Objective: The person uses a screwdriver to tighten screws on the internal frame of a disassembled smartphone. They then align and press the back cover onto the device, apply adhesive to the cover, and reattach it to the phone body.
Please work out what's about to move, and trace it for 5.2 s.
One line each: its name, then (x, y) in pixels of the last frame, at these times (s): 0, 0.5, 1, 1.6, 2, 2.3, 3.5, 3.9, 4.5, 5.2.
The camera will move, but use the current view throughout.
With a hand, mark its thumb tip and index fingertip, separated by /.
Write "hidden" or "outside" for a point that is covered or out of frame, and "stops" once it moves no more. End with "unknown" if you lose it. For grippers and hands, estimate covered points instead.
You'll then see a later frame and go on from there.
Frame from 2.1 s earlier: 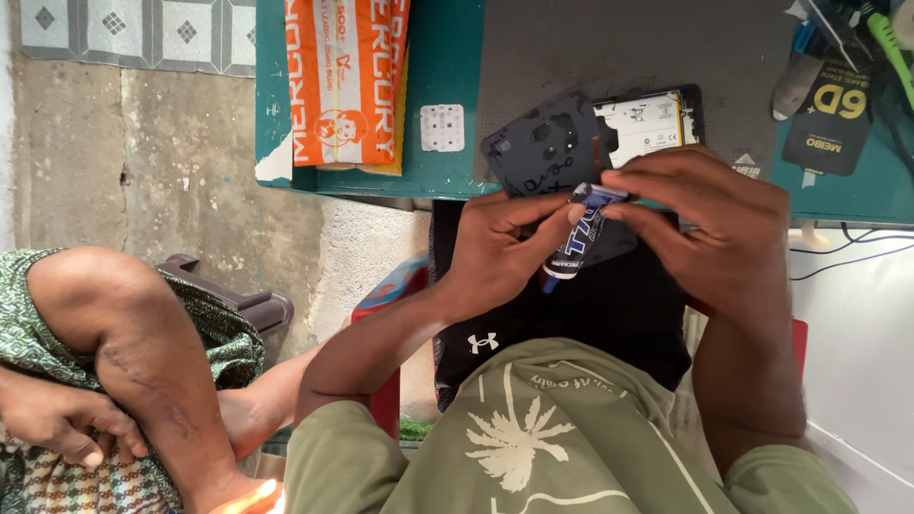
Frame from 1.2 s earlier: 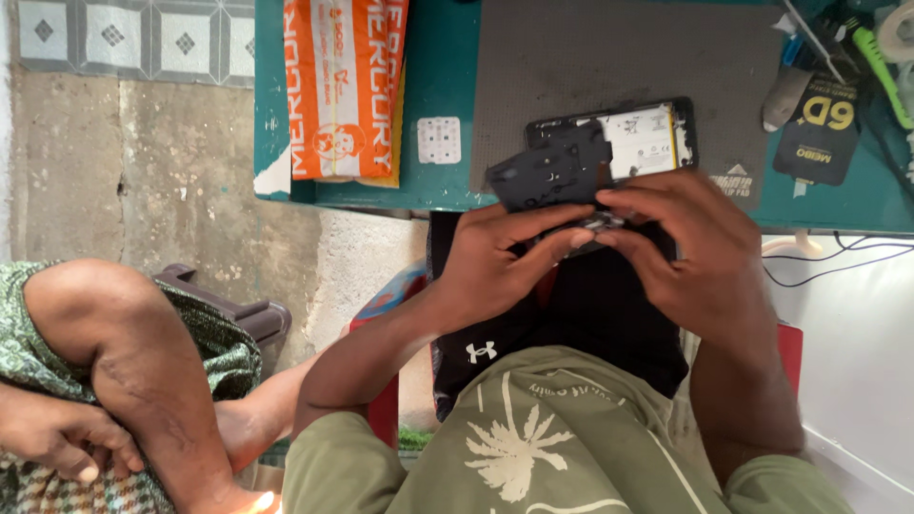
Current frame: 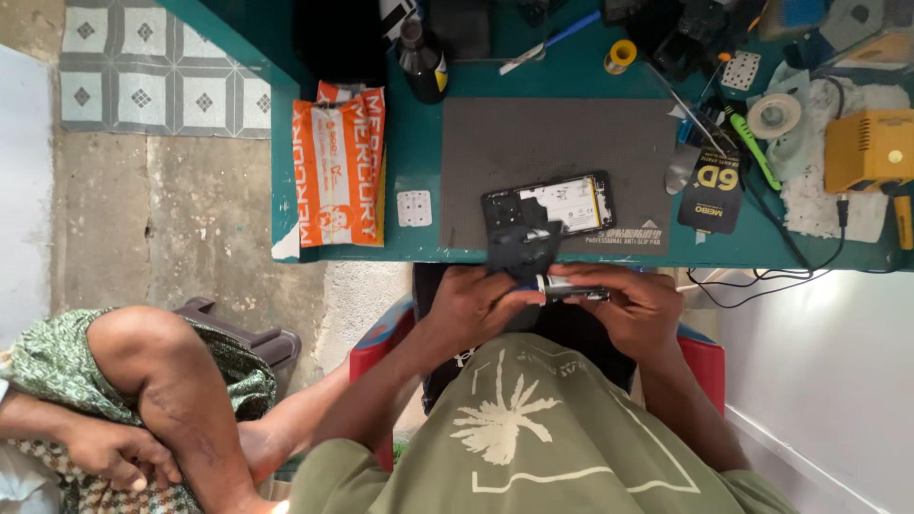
dark gray phone back cover: (523, 268) (518, 251) (518, 264) (516, 255) (517, 260) (518, 262) (518, 263) (505, 252) stops
glue tube with blue nozzle: (573, 288) (573, 274) (651, 262) (598, 225) (596, 221) (594, 223) (593, 229) (647, 240) (590, 280) (587, 280)
small blue glue cap: hidden (529, 279) (510, 265) (518, 271) (520, 276) (520, 277) (520, 281) (501, 261) stops
left hand: (536, 301)/(517, 291) (527, 288)/(526, 271) (505, 255)/(505, 282) (513, 265)/(509, 282) (514, 270)/(511, 285) (515, 274)/(511, 288) (513, 275)/(511, 290) (493, 251)/(498, 273) stops
right hand: (572, 293)/(574, 276) (581, 278)/(575, 259) (650, 252)/(653, 246) (611, 221)/(611, 213) (632, 226)/(609, 215) (629, 227)/(609, 217) (631, 229)/(608, 218) (650, 238)/(652, 227) (625, 280)/(604, 270) (626, 280)/(601, 270)

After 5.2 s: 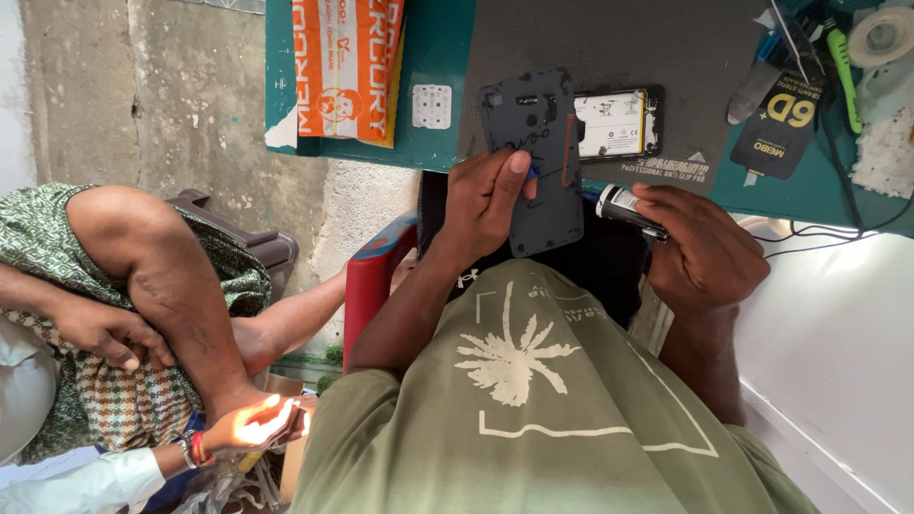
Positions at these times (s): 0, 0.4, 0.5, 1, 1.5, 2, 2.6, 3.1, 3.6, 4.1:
dark gray phone back cover: (536, 163) (536, 161) (533, 155) (524, 125) (522, 125) (523, 124) (531, 130) (548, 148) stops
glue tube with blue nozzle: (631, 210) (646, 216) (667, 218) (597, 233) (591, 227) (588, 226) (671, 188) (590, 115) (559, 117) (559, 116)
small blue glue cap: (531, 171) (530, 166) (528, 161) (524, 136) (523, 132) (526, 131) (532, 143) (553, 171) stops
left hand: (523, 159)/(527, 188) (522, 155)/(526, 185) (518, 148)/(524, 181) (510, 125)/(524, 153) (508, 126)/(526, 152) (508, 127)/(526, 153) (519, 135)/(531, 158) (542, 155)/(541, 183) (549, 160)/(547, 184) (551, 161)/(547, 184)
right hand: (675, 215)/(652, 199) (676, 208)/(666, 203) (687, 207)/(680, 203) (642, 239)/(618, 224) (637, 236)/(610, 220) (634, 236)/(608, 217) (680, 172)/(687, 168) (627, 115)/(603, 97) (618, 126)/(577, 104) (613, 118)/(574, 106)

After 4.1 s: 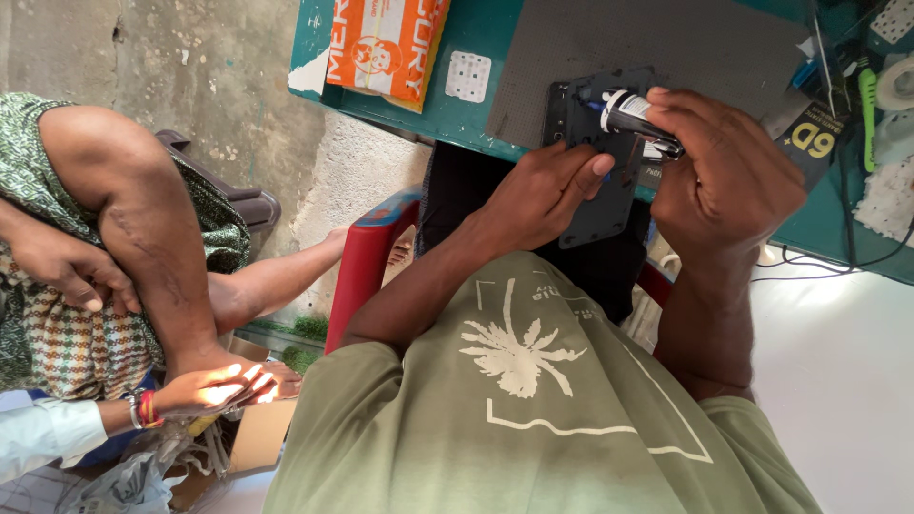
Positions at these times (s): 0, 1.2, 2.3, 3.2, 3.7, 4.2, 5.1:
glue tube with blue nozzle: (638, 119) (658, 218) (635, 194) (683, 174) (681, 175) (697, 184) (688, 184)
small blue glue cap: (607, 177) (590, 143) (586, 145) (586, 155) (583, 158) (588, 174) (590, 183)
left hand: (604, 165)/(590, 187) (582, 123)/(575, 165) (576, 125)/(571, 164) (577, 138)/(567, 174) (576, 139)/(566, 177) (588, 156)/(569, 186) (589, 167)/(569, 189)
right hand: (694, 130)/(662, 110) (704, 223)/(686, 206) (684, 195)/(666, 183) (708, 181)/(706, 169) (714, 189)/(706, 170) (698, 181)/(719, 170) (683, 184)/(704, 166)

